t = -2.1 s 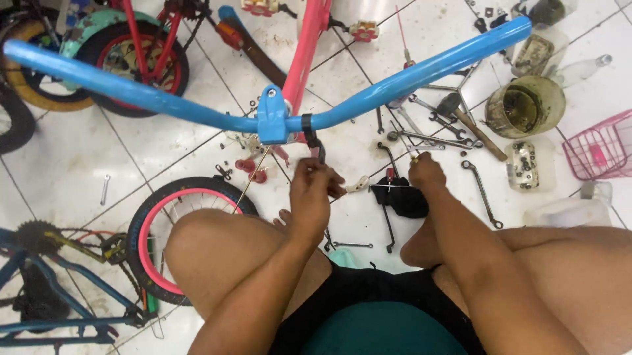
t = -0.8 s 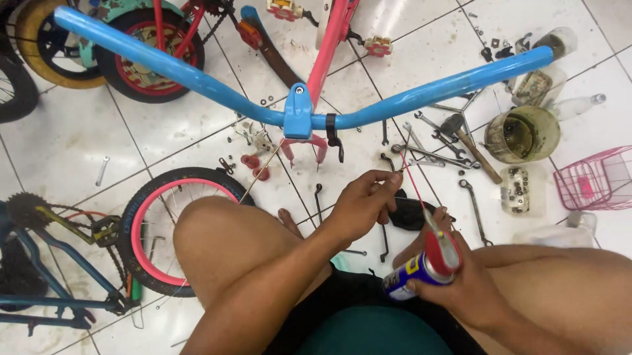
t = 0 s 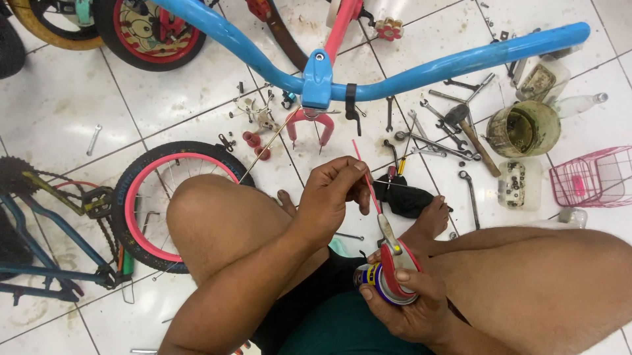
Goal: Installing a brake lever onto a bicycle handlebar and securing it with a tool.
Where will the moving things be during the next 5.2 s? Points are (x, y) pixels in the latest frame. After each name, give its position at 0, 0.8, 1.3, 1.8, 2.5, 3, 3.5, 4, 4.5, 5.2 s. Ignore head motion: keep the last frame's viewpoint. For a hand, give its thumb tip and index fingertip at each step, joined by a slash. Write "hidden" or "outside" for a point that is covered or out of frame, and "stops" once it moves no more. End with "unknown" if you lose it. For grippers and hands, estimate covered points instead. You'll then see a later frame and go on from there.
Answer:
blue spray can with red cap and straw: (389, 276) (365, 253) (369, 249) (370, 259) (375, 255) (403, 254) (379, 155) (375, 144) (377, 147) (371, 151)
left hand: (358, 166)/(367, 182) (352, 136)/(363, 151) (354, 136)/(364, 150) (353, 148)/(364, 166) (353, 142)/(363, 159) (346, 151)/(363, 168) (357, 177)/(352, 173) (368, 172)/(356, 157) (351, 162)/(334, 154) (328, 99)/(311, 68)
right hand: (366, 290)/(401, 272) (352, 259)/(377, 237) (353, 256)/(377, 233) (351, 268)/(373, 245) (352, 260)/(377, 239) (378, 261)/(427, 227) (363, 166)/(382, 144) (362, 151)/(380, 137) (381, 143)/(402, 128) (371, 133)/(381, 80)

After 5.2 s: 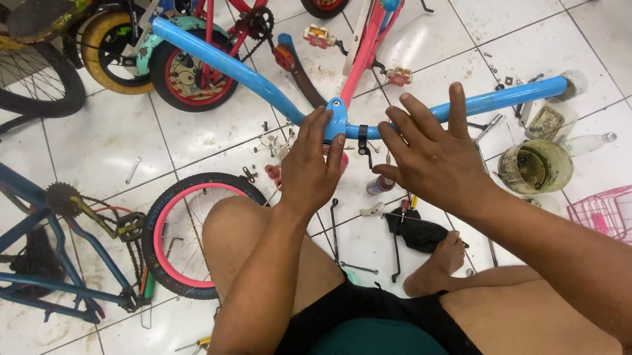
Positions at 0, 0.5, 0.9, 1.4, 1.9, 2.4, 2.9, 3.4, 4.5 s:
blue spray can with red cap and straw: (381, 184) (381, 184) (381, 184) (381, 184) (373, 186) (355, 160) (352, 152) (381, 198) (409, 246)
black brake lever clamp bracket: (363, 144) (361, 141) (365, 135) (365, 117) stops
left hand: (340, 137)/(327, 112) (341, 136)/(328, 113) (343, 138)/(330, 113) (344, 139)/(330, 113) (369, 215)/(359, 199) (371, 222)/(359, 206) (377, 220)/(365, 204) (383, 186)/(360, 170) (370, 165)/(397, 187)
right hand: (378, 168)/(387, 123) (364, 148)/(387, 130) (370, 139)/(376, 105) (375, 153)/(374, 152) (371, 194)/(395, 166) (352, 171)/(372, 160) (345, 173)/(347, 172) (389, 228)/(376, 204) (393, 263)/(413, 232)

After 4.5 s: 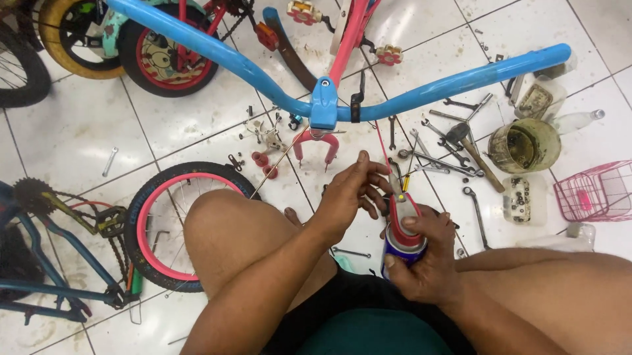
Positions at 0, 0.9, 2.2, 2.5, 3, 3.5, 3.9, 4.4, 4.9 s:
blue spray can with red cap and straw: (403, 237) (385, 243) (386, 246) (387, 252) (405, 190) (462, 192) (466, 186) (462, 190) (462, 190)
black brake lever clamp bracket: (357, 101) (357, 101) (357, 101) (357, 101) (357, 101) (357, 101) (357, 101) (357, 101) (350, 117)
left hand: (361, 154)/(389, 175) (360, 147)/(373, 151) (358, 153)/(369, 158) (366, 161)/(375, 171) (380, 208)/(363, 194) (375, 212)/(360, 197) (374, 213)/(361, 197) (342, 144)/(334, 138) (344, 149)/(315, 93)
right hand: (387, 253)/(407, 222) (363, 253)/(383, 238) (363, 257)/(382, 239) (366, 259)/(398, 224) (394, 196)/(416, 180) (453, 195)/(476, 189) (472, 178)/(504, 176) (478, 118)/(489, 116) (355, 113)/(364, 102)

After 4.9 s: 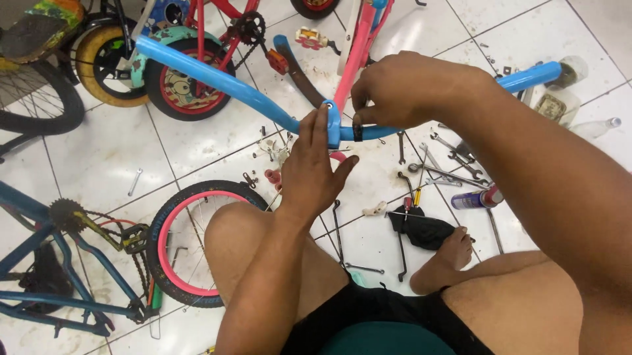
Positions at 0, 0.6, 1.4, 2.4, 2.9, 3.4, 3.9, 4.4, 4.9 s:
black brake lever clamp bracket: (357, 126) (362, 122) (386, 123) hidden hidden (377, 131) (383, 131) (387, 158) (383, 143)
left hand: (353, 158)/(323, 105) (356, 158)/(324, 102) (356, 156)/(326, 101) (357, 157)/(330, 104) (355, 155)/(331, 104) (362, 159)/(334, 105) stops
right hand: (362, 123)/(370, 112) (378, 102)/(385, 108) (397, 101)/(412, 101) (385, 126)/(395, 115) (373, 148)/(380, 131) (405, 179)/(423, 163) (366, 121)/(379, 115) (390, 171)/(392, 136) (400, 139)/(414, 126)

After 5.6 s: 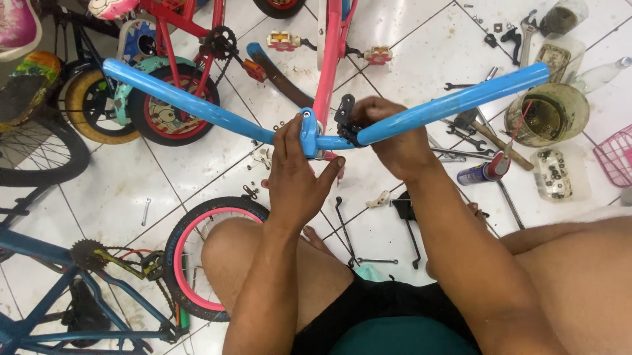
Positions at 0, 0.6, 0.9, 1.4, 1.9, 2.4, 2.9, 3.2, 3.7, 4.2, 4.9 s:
black brake lever clamp bracket: (348, 124) (346, 158) (347, 153) (362, 148) (366, 151) (368, 142) (372, 152) (371, 156) (373, 147) (371, 152) (349, 164)
left hand: (341, 158)/(300, 114) (341, 157)/(302, 114) (336, 160)/(300, 113) (341, 157)/(300, 112) (340, 157)/(301, 114) (341, 157)/(302, 113) (342, 160)/(310, 129) (377, 158)/(357, 130) (368, 149)/(367, 128) (361, 153)/(365, 124) (351, 162)/(360, 123)
right hand: (368, 104)/(350, 107) (350, 154)/(357, 149) (319, 186)/(349, 125) (349, 159)/(361, 129) (357, 147)/(366, 140) (360, 148)/(363, 139) (386, 152)/(373, 138) (385, 140)/(365, 144) (390, 136)/(373, 145) (382, 147)/(369, 169) (357, 164)/(349, 179)

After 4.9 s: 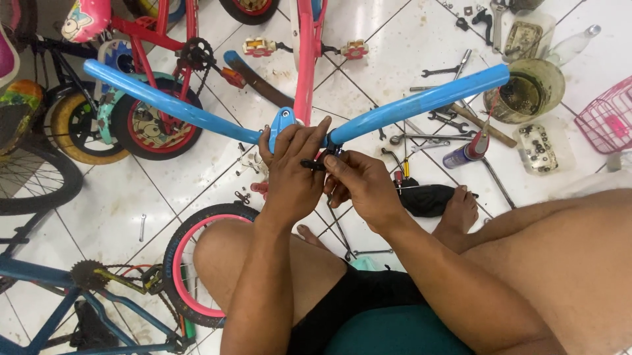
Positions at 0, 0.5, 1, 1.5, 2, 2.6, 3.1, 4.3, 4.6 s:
black brake lever clamp bracket: (322, 158) (354, 153) (338, 128) (316, 157) (333, 130) stops
red-handled screwdriver: (398, 178) (398, 178) hidden hidden hidden (393, 182) (395, 180) (408, 188) (414, 193)
left hand: (325, 157)/(328, 117) (338, 161)/(332, 123) (334, 151)/(334, 130) (339, 154)/(332, 134) (335, 160)/(333, 146) (348, 141)/(321, 128) (338, 148)/(331, 121) (362, 158)/(312, 136) (360, 167)/(303, 102)
right hand: (330, 157)/(326, 174) (378, 126)/(376, 143) (357, 121)/(349, 107) (299, 104)/(277, 126) (373, 54)/(307, 101) (395, 169)/(394, 173) (395, 177)/(398, 172) (385, 173)/(383, 170) (423, 197)/(418, 197)

